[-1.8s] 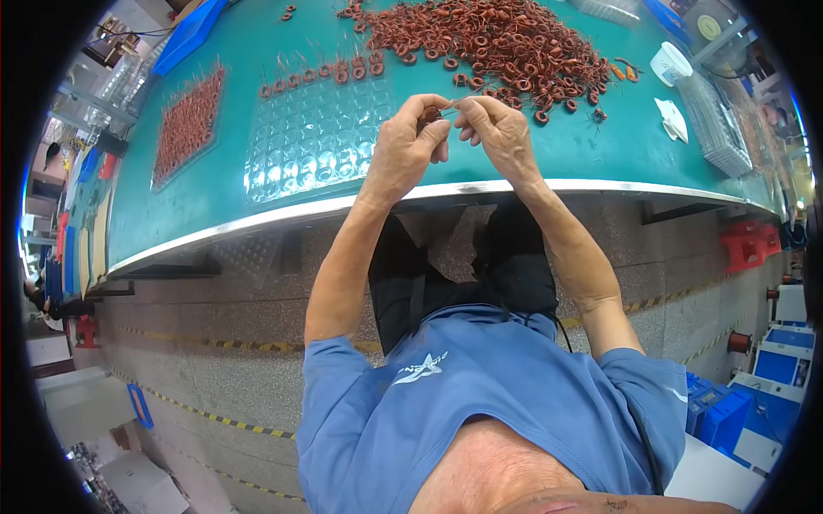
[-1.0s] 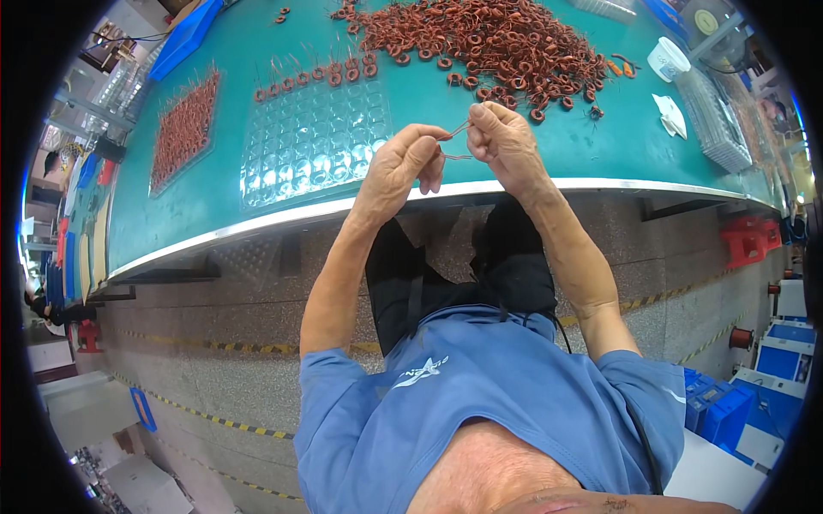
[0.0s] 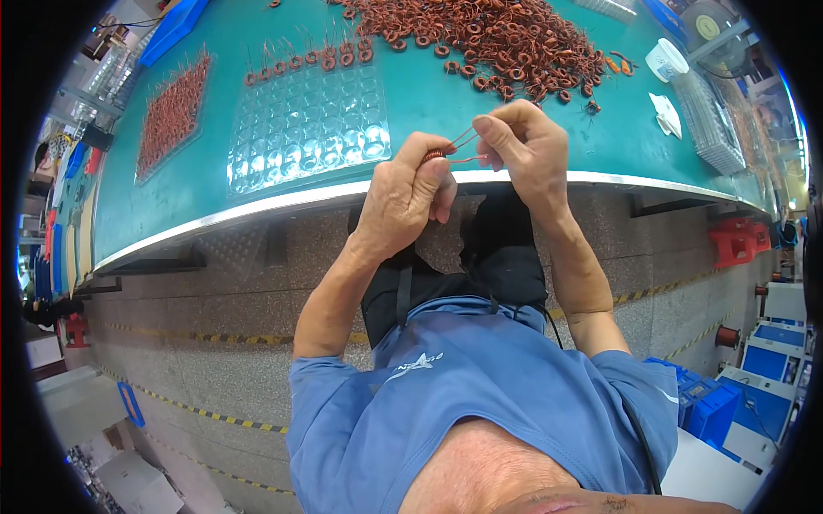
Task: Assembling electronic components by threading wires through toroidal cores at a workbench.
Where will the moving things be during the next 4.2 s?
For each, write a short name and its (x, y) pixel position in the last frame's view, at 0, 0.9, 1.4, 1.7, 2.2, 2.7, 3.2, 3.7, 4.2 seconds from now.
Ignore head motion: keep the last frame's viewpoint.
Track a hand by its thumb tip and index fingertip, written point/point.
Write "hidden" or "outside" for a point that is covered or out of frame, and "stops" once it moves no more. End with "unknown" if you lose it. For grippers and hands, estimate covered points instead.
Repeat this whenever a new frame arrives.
copper-wound toroidal coil: (435, 158) (447, 142) (454, 145) (438, 147) (402, 142) (305, 59) (308, 67) stops
copper-wound toroidal coil: hidden hidden hidden hidden hidden hidden (461, 63) (467, 75) (469, 119)
left hand: (444, 156)/(451, 155) (448, 159)/(445, 133) (459, 154)/(452, 139) (445, 151)/(447, 134) (413, 142)/(422, 139) (342, 151)/(328, 132) (342, 148)/(336, 138) (388, 119)/(380, 97) (475, 118)/(480, 113)
right hand: (480, 121)/(485, 126) (464, 127)/(464, 146) (471, 140)/(478, 148) (465, 133)/(466, 149) (424, 132)/(420, 124) (315, 49)/(317, 48) (466, 83)/(459, 73) (481, 76)/(474, 63) (480, 104)/(473, 116)

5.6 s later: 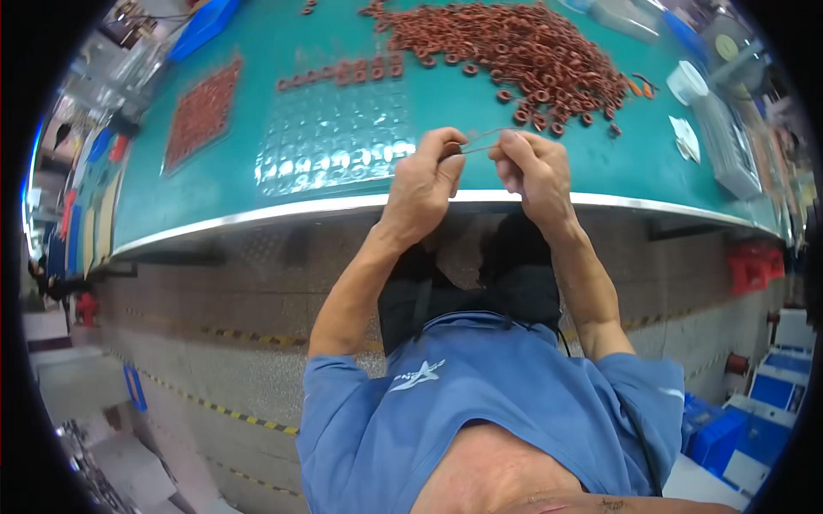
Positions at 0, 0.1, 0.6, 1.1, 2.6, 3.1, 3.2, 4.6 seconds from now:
copper-wound toroidal coil: (449, 150) (468, 146) (469, 191) (463, 196) (489, 172) (443, 170) (436, 168) (339, 86)
left hand: (460, 156)/(461, 142) (476, 154)/(480, 143) (469, 192)/(474, 187) (461, 192)/(473, 199) (493, 170)/(495, 162) (445, 164)/(446, 161) (440, 166)/(438, 158) (349, 162)/(348, 153)
right hand: (507, 132)/(493, 155) (523, 132)/(508, 155) (496, 161)/(497, 176) (489, 173)/(490, 178) (506, 166)/(498, 157) (450, 155)/(453, 152) (446, 154)/(449, 151) (525, 136)/(528, 124)

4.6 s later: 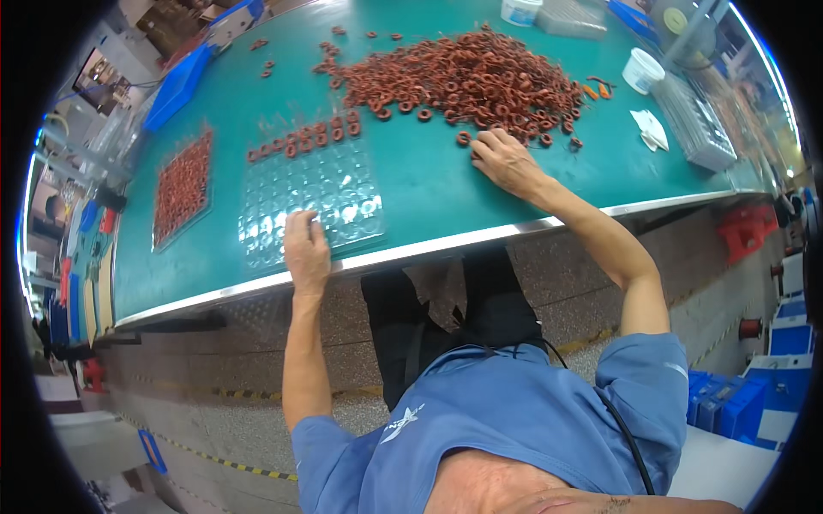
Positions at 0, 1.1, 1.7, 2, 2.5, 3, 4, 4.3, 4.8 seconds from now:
copper-wound toroidal coil: hidden (496, 146) (450, 193) (453, 194) (451, 186) (468, 208) (464, 204) (469, 218) (426, 179)
left hand: (314, 224)/(311, 215) (319, 221)/(316, 208) (442, 182)/(458, 186) (452, 177)/(464, 177) (465, 186)/(467, 174) (464, 198)/(474, 207) (467, 204)/(463, 186) (473, 233)/(466, 214) (441, 185)/(430, 171)
right hand: (476, 163)/(476, 150) (500, 126)/(500, 128) (459, 176)/(459, 174) (469, 182)/(470, 181) (483, 178)/(475, 181) (490, 170)/(488, 174) (481, 186)/(477, 203) (478, 203)/(483, 218) (499, 193)/(492, 203)

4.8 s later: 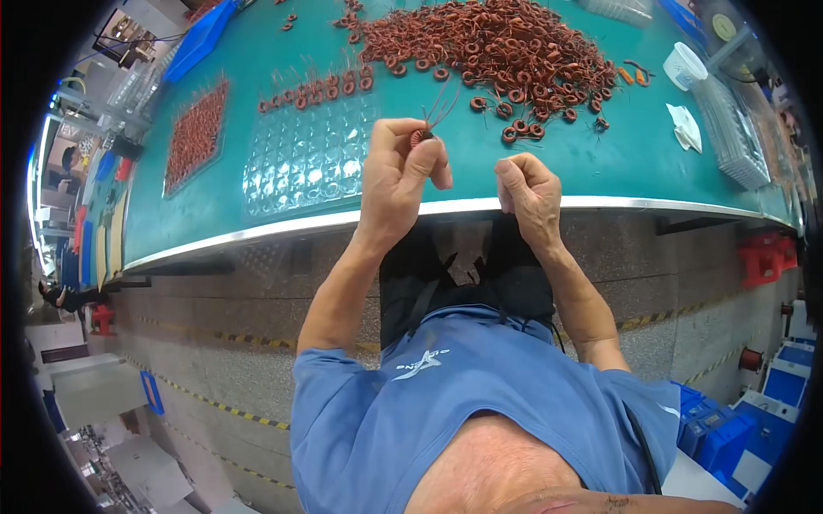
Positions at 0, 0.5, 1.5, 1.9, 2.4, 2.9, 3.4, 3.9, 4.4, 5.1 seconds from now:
copper-wound toroidal coil: (420, 137) (443, 172) (277, 105) (286, 112) stops
copper-wound toroidal coil: hidden hidden (514, 131) (515, 136) (459, 139) (489, 165) (482, 139) (478, 139) (477, 148) (476, 179)
left hand: (435, 145)/(425, 129) (454, 179)/(448, 159) (275, 102)/(275, 99) (285, 104)/(282, 103) (458, 136)/(463, 129) (481, 149)/(494, 161) (482, 123)/(494, 138) (487, 139)/(494, 132) (483, 157)/(477, 140) (485, 180)/(490, 172)
right hand: (504, 160)/(497, 171) (470, 156)/(469, 175) (514, 142)/(518, 118) (514, 142)/(514, 122) (465, 152)/(475, 110) (502, 147)/(496, 138) (508, 131)/(513, 131) (510, 139)/(506, 133) (515, 133)/(502, 149) (506, 158)/(507, 163)

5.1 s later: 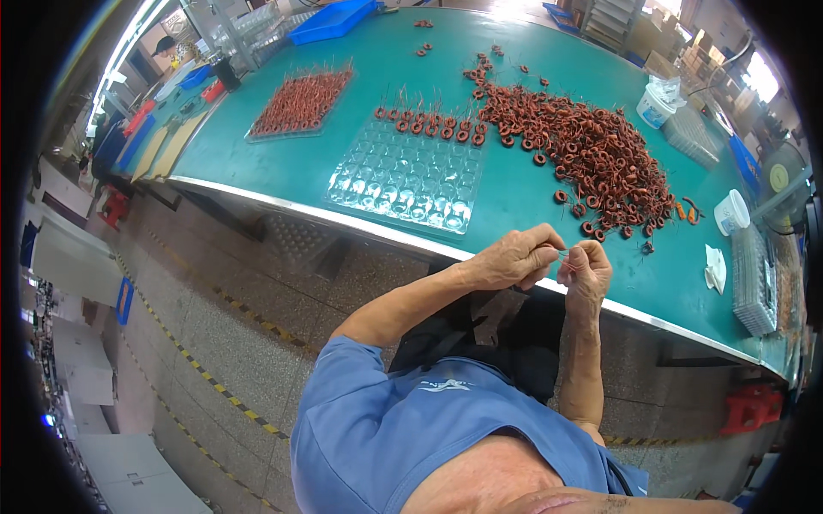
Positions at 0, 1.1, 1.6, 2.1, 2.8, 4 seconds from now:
copper-wound toroidal coil: (548, 252) (546, 250) (548, 242) (522, 258) (451, 139) (480, 149)
left hand: (558, 254)/(560, 250) (546, 267)/(551, 246) (554, 253)/(555, 244) (522, 258)/(521, 260) (454, 135)/(452, 132) (561, 190)/(557, 196)
right hand: (576, 244)/(573, 249) (566, 248)/(557, 257) (567, 244)/(561, 252) (537, 248)/(535, 241) (560, 252)/(563, 248) (564, 245)/(569, 238)

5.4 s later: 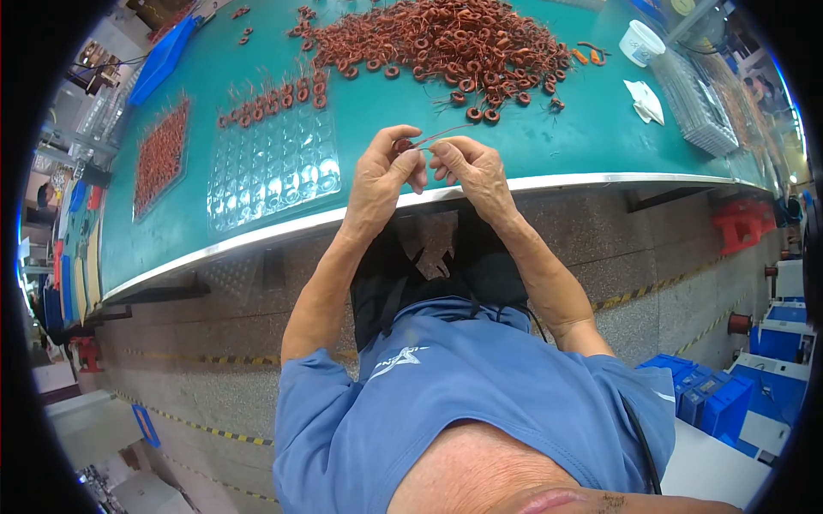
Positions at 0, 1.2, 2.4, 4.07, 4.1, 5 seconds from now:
copper-wound toroidal coil: (404, 146) (393, 174) (418, 177) (220, 123) (223, 121) (238, 117)
copper-wound toroidal coil: (491, 117) (491, 117) (491, 117) (482, 108) (490, 107) (436, 183)
left hand: (414, 149)/(419, 136) (409, 170)/(429, 173) (428, 173)/(437, 163) (222, 125)/(216, 121) (224, 122)/(216, 118) (427, 159)/(444, 177)
right hand: (437, 144)/(429, 151) (445, 150)/(441, 151) (440, 165)/(440, 150) (479, 110)/(483, 102) (486, 105)/(492, 99) (458, 169)/(455, 151)

